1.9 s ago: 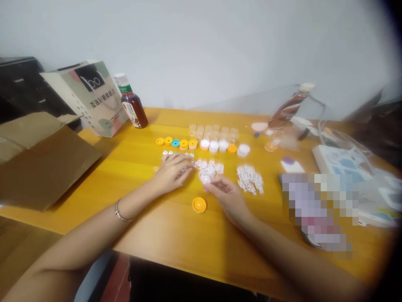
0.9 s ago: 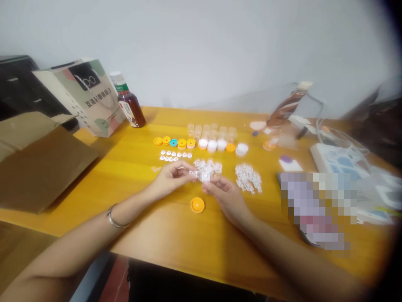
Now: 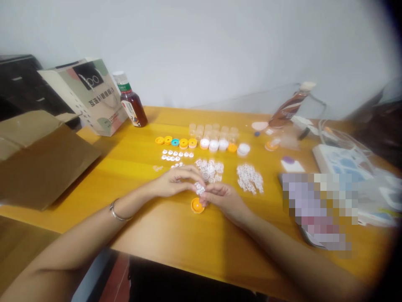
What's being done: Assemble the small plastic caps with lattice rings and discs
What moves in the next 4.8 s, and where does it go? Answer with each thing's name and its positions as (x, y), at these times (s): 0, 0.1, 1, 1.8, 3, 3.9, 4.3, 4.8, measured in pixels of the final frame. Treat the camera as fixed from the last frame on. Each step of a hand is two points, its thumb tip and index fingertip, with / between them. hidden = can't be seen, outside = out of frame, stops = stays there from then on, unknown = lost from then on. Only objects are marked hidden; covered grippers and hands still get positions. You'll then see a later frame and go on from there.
orange plastic cap: (198, 206) (198, 206) (198, 206) (197, 205) (198, 198) (203, 193) (204, 192) (207, 186)
white lattice insert: (201, 190) (201, 191) (201, 187) (196, 184) (197, 193) (200, 188) (201, 188) (204, 180)
white lattice ring: (199, 187) (199, 187) (199, 184) (195, 182) (197, 192) (199, 186) (200, 186) (203, 179)
clear plastic cover: (193, 130) (193, 130) (193, 130) (193, 130) (193, 130) (193, 130) (191, 128) (191, 171)
left hand: (198, 188)/(207, 188) (197, 188)/(207, 187) (198, 186)/(207, 177) (196, 185)/(198, 183) (198, 197)/(199, 196) (187, 133)/(187, 130) (193, 127)/(190, 125) (194, 177)/(193, 168)
right hand: (201, 194)/(201, 197) (201, 194)/(201, 197) (203, 188)/(202, 193) (195, 215)/(197, 197) (196, 203)/(195, 192) (200, 199)/(201, 188) (201, 199)/(201, 187) (203, 192)/(202, 181)

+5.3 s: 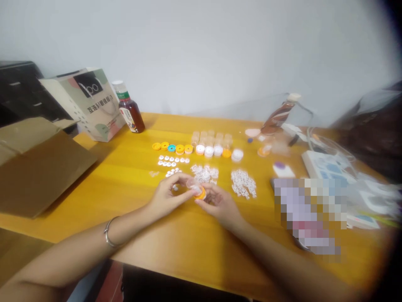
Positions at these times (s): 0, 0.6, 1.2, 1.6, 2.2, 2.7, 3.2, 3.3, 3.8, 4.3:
orange plastic cap: (200, 194) (200, 196) (198, 200) (198, 198) (197, 203) (196, 204) (196, 204) (195, 204) (199, 201) (201, 203)
white lattice insert: (197, 190) (197, 190) (196, 193) (195, 193) (194, 195) (193, 196) (193, 195) (193, 197) (196, 193) (198, 194)
clear plastic cover: (191, 184) (196, 189) (195, 191) (194, 192) (193, 194) (192, 196) (192, 195) (193, 197) (195, 192) (197, 193)
left hand: (196, 191)/(194, 183) (195, 193)/(196, 183) (194, 194)/(199, 174) (194, 200)/(199, 184) (189, 198)/(198, 178) (185, 198)/(197, 184) (187, 199)/(197, 179) (187, 199)/(197, 182) (197, 197)/(198, 187) (198, 205)/(205, 199)
right hand: (195, 200)/(195, 189) (196, 202)/(194, 191) (195, 203)/(192, 198) (194, 206)/(192, 199) (193, 207)/(189, 199) (192, 208)/(190, 199) (192, 207)/(190, 200) (193, 208)/(190, 200) (197, 201)/(195, 204) (205, 202)/(196, 210)

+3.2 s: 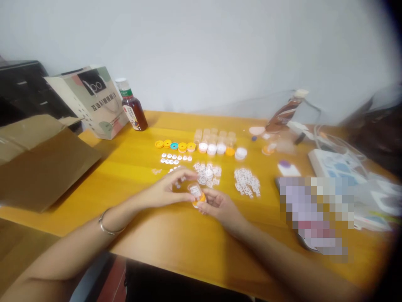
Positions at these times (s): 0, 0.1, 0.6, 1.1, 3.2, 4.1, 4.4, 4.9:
left hand: (190, 197)/(200, 177) (190, 196)/(200, 180) (200, 195)/(201, 185) (201, 202)/(208, 196) (203, 245)/(215, 205) (202, 244)/(215, 205) (202, 246)/(215, 207) (161, 158)/(162, 155)
right hand: (196, 205)/(193, 197) (196, 205)/(193, 197) (201, 199)/(198, 202) (208, 199)/(200, 207) unknown

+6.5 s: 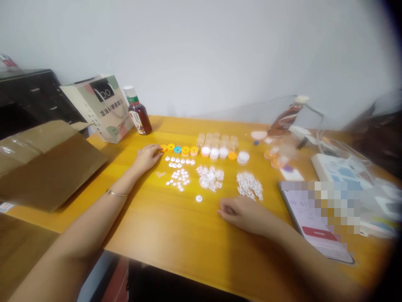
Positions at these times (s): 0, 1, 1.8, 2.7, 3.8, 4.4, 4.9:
orange cap with centre hole: (163, 148) (162, 153) (162, 149) (167, 146) (250, 162) stops
orange cap with centre hole: (171, 147) (171, 147) (171, 147) (171, 147) (171, 147) (171, 146) (193, 183)
left hand: (161, 154)/(162, 150) (164, 157)/(163, 152) (164, 152)/(162, 145) (169, 153)/(166, 141) (165, 151)/(165, 144) (172, 147)/(170, 140) (191, 190)/(195, 175)
right hand: (223, 210)/(233, 217) (222, 210)/(234, 217) (242, 160)/(244, 153) (243, 161)/(243, 152) (254, 164)/(253, 164) (236, 178)/(234, 177) (211, 204)/(211, 207)

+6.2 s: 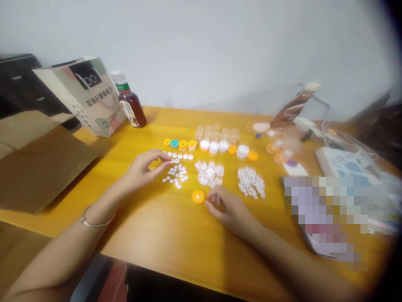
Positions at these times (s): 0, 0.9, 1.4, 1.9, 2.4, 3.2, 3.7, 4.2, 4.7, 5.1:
left hand: (170, 167)/(172, 164) (157, 171)/(158, 171) (158, 171)/(157, 171) (160, 171)/(160, 169) (194, 192)/(190, 183) (198, 194)/(192, 185) (193, 192)/(194, 191) (195, 197)/(196, 196) (195, 203)/(198, 195) (195, 201)/(201, 197)
right hand: (210, 203)/(210, 203) (210, 202)/(210, 204) (210, 202)/(210, 205) (210, 202)/(209, 204) (206, 198)/(204, 200) stops

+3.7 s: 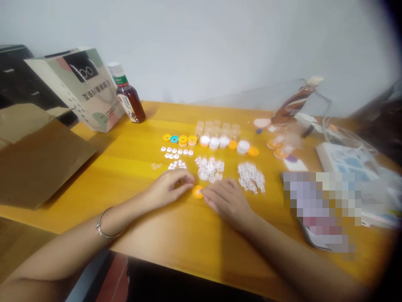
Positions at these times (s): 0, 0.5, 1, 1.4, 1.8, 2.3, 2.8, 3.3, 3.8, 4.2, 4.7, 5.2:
small white plastic disc: hidden hidden hidden hidden hidden hidden hidden (164, 174) (164, 174) (164, 174) (166, 175) (185, 179)
left hand: (193, 186)/(194, 185) (195, 192)/(196, 191) (195, 198)/(198, 190) (195, 196)/(201, 192) (195, 195)/(201, 190) (195, 195)/(201, 190) (194, 195)/(201, 192) (194, 196)/(201, 192) (194, 199)/(201, 193) (190, 196)/(198, 190) (166, 176)/(167, 175) (184, 180)/(186, 180)

